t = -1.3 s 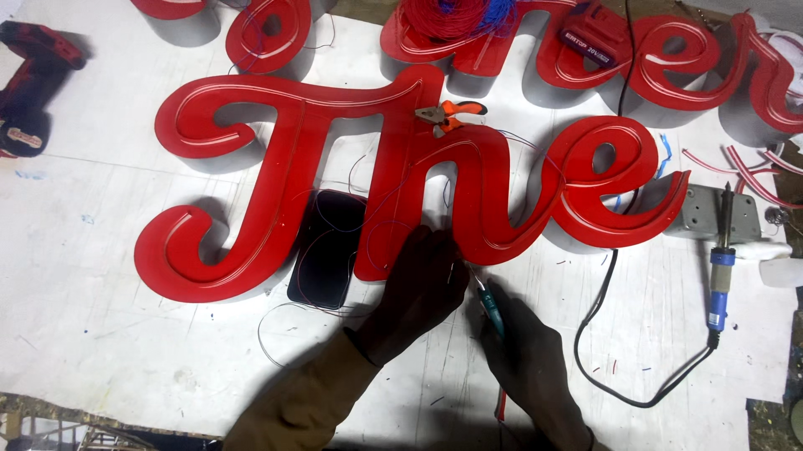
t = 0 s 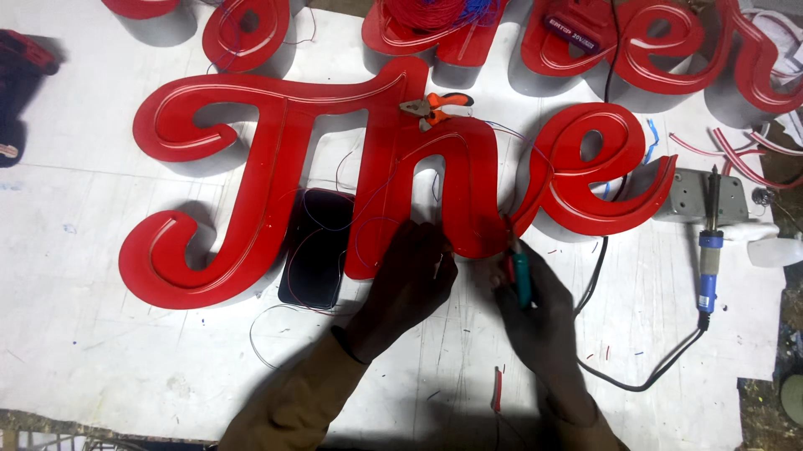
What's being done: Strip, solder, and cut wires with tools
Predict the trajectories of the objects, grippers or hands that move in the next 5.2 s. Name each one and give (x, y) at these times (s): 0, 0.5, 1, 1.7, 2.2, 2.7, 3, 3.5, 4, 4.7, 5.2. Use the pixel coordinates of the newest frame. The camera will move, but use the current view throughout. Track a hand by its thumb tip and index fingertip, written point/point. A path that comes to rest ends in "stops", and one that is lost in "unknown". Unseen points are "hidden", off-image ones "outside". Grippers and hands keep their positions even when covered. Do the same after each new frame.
teal utility knife: (519, 269) (538, 254) (524, 292) (506, 294) (534, 309) stops
black smartphone: (316, 248) (316, 248) (316, 248) (316, 248) (316, 248) (316, 248) (316, 248) (316, 248) (316, 248) (316, 248) (280, 322)
thin red and blue wires: (366, 223) (362, 230) (274, 282) (313, 248) (319, 229) (327, 219) (325, 220) (327, 230) (313, 234) (311, 256) (311, 256)
left hand: (446, 258)/(447, 259) (450, 246)/(455, 249) (281, 179)/(270, 162) (368, 262)/(378, 256) (340, 241)/(344, 239) (364, 236)/(362, 202) (352, 226)/(352, 210) (347, 217)/(345, 208) (290, 191)/(266, 153) (334, 221)/(348, 178) (338, 218)/(352, 174)
right hand: (498, 281)/(508, 238) (512, 270)/(518, 233) (503, 290)/(502, 264) (515, 307)/(510, 271) (464, 291)/(453, 276) (455, 293)/(448, 282) (455, 294)/(448, 281) (456, 293)/(446, 278) (479, 285)/(473, 266) (383, 343)/(372, 320) (323, 353)/(311, 303)

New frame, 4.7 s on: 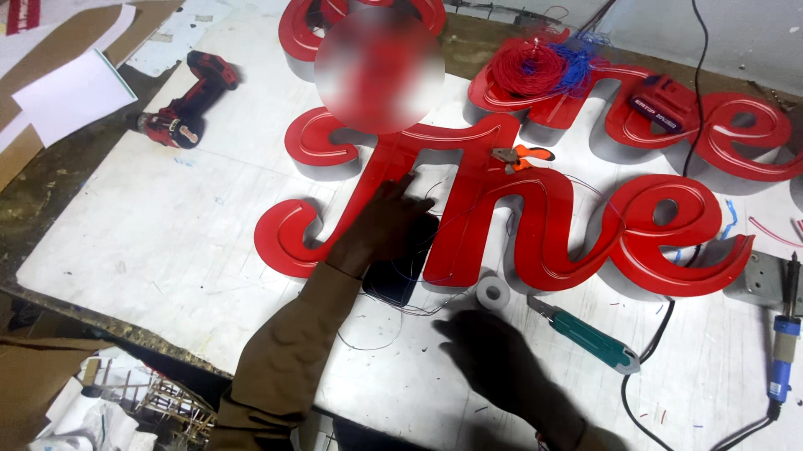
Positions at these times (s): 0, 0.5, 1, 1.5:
black smartphone: (400, 263) (391, 293) (404, 265) (470, 249)
thin red and blue wires: (414, 251) (414, 251) (410, 239) (433, 267)
left hand: (415, 238)/(435, 203) (420, 234)/(441, 200) (422, 183)/(433, 189) (406, 191)/(409, 157)
right hand: (443, 349)/(437, 326) (386, 347)/(388, 299) (404, 321)/(426, 279) (463, 297)/(487, 240)

